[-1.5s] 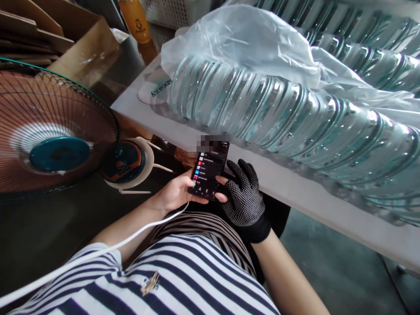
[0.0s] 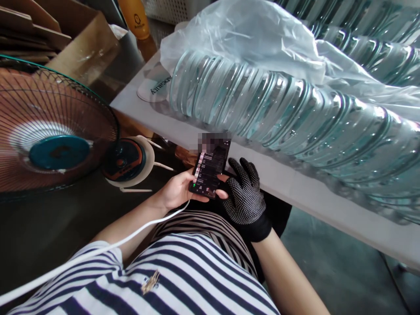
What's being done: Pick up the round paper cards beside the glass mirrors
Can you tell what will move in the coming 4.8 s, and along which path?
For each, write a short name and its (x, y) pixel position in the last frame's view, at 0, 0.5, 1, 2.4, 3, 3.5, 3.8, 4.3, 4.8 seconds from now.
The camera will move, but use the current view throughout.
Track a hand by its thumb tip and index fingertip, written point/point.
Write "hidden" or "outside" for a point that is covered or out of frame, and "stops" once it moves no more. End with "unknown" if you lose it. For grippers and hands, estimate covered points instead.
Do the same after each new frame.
left hand: (196, 177)/(207, 172) (196, 176)/(208, 172) (199, 193)/(215, 170) stops
right hand: (219, 188)/(220, 176) (219, 188)/(219, 174) (218, 188)/(222, 168) (218, 190)/(219, 173) (218, 189)/(220, 171) (218, 193)/(219, 183) (219, 189)/(220, 177) (217, 194)/(218, 185) (218, 189)/(220, 173)

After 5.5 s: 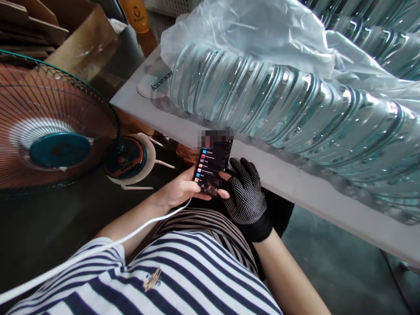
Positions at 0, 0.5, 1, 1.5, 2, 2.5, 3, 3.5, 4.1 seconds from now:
right hand: (220, 189)/(221, 172) (220, 188)/(221, 175) (221, 189)/(221, 177) (220, 191)/(221, 186) (220, 188)/(220, 175) (220, 187)/(220, 175) (220, 188)/(221, 177) (221, 190)/(220, 185) (222, 187)/(220, 179)

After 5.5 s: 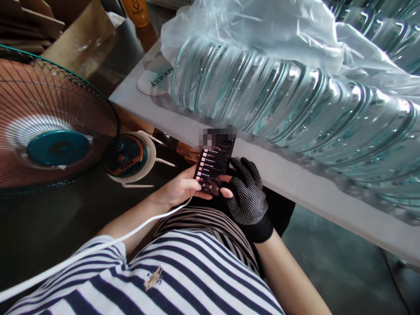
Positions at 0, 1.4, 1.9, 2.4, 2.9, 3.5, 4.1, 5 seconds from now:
right hand: (223, 187)/(222, 176) (222, 187)/(221, 173) (223, 187)/(221, 177) (223, 187)/(222, 183) (221, 185)/(222, 167) (223, 189)/(222, 186) (221, 184)/(222, 167) (223, 187)/(222, 177)

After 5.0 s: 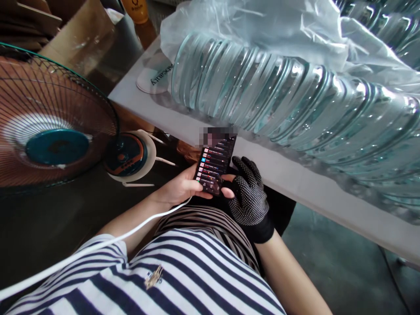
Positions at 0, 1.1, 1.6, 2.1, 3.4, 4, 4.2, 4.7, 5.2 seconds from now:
right hand: (224, 186)/(222, 176) (223, 183)/(222, 170) (223, 184)/(221, 169) (222, 171)/(227, 151) (242, 155)/(236, 139) (231, 153)/(224, 140) (226, 152)/(220, 142) (241, 180)/(229, 165) (241, 180)/(229, 168)

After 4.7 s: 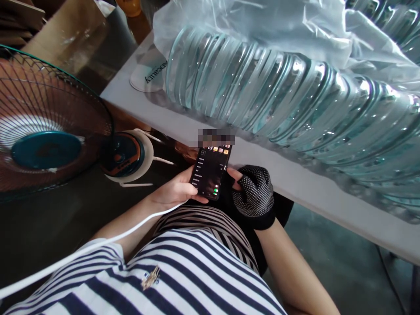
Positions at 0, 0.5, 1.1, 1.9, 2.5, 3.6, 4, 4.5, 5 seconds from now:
left hand: (199, 193)/(211, 167) (199, 194)/(210, 168) (199, 193)/(211, 167) (199, 193)/(212, 169) (195, 192)/(210, 169) (201, 196)/(212, 168) (200, 196)/(212, 169) (201, 196)/(211, 167) (198, 179)/(208, 167)
right hand: (239, 182)/(227, 166) (239, 182)/(227, 170) (238, 179)/(225, 162) (237, 180)/(225, 166) (217, 198)/(209, 196) (219, 202)/(207, 196) (218, 202)/(208, 194) (219, 203)/(208, 195) (223, 204)/(210, 195)

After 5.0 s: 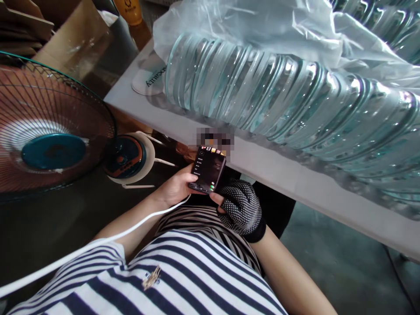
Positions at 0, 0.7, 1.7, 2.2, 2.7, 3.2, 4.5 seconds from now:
left hand: (198, 177)/(208, 166) (192, 161)/(200, 166) (192, 169)/(210, 170) (190, 168)/(210, 168) (193, 168)/(212, 166) (200, 197)/(209, 158) (204, 172)/(205, 167)
right hand: (222, 201)/(209, 193) (224, 203)/(214, 197) (225, 198)/(214, 191) (240, 177)/(231, 158) (208, 198)/(206, 189) (218, 199)/(211, 194) (226, 199)/(216, 196)

